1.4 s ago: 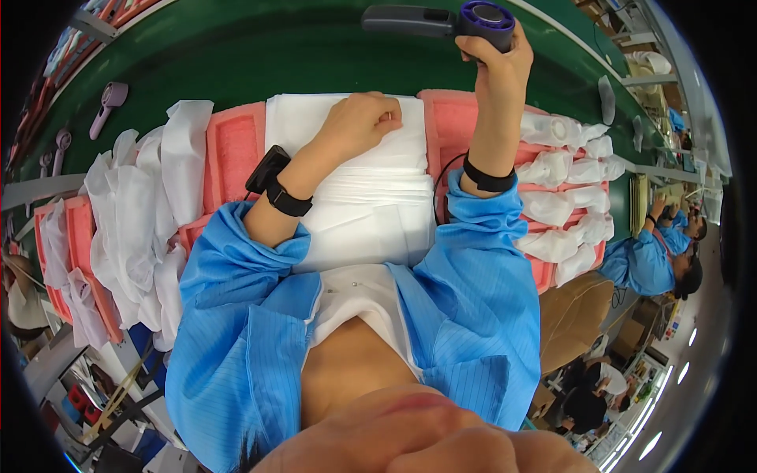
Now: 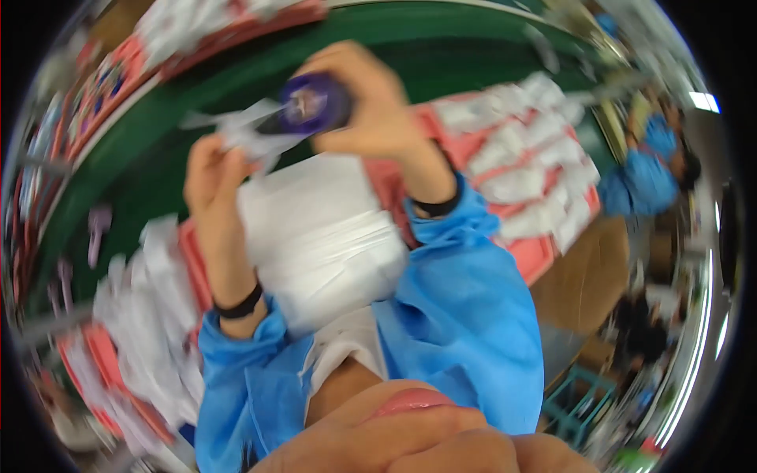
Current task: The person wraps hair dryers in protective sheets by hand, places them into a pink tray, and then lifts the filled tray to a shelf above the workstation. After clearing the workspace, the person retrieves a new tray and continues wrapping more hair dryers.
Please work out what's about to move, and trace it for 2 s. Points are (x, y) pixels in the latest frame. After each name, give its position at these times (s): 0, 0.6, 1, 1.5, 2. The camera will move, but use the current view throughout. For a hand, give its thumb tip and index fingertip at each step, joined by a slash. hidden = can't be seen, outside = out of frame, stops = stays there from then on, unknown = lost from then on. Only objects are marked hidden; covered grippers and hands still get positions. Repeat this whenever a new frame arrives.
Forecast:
dark hair dryer with purple ring: (305, 106) (293, 124) (361, 68) (299, 120) (265, 144)
white protective sheet: (254, 134) (229, 130) (308, 55) (246, 127) (236, 138)
white protective sheet: hidden (215, 93) (285, 159) hidden hidden
left hand: (238, 151)/(233, 140) (230, 155)/(216, 142) (270, 189)/(268, 179) (273, 137)/(262, 124) (248, 162)/(241, 154)
right hand: (322, 128)/(308, 77) (302, 144)/(287, 102) (356, 88)/(372, 43) (303, 140)/(302, 95) (273, 159)/(257, 101)

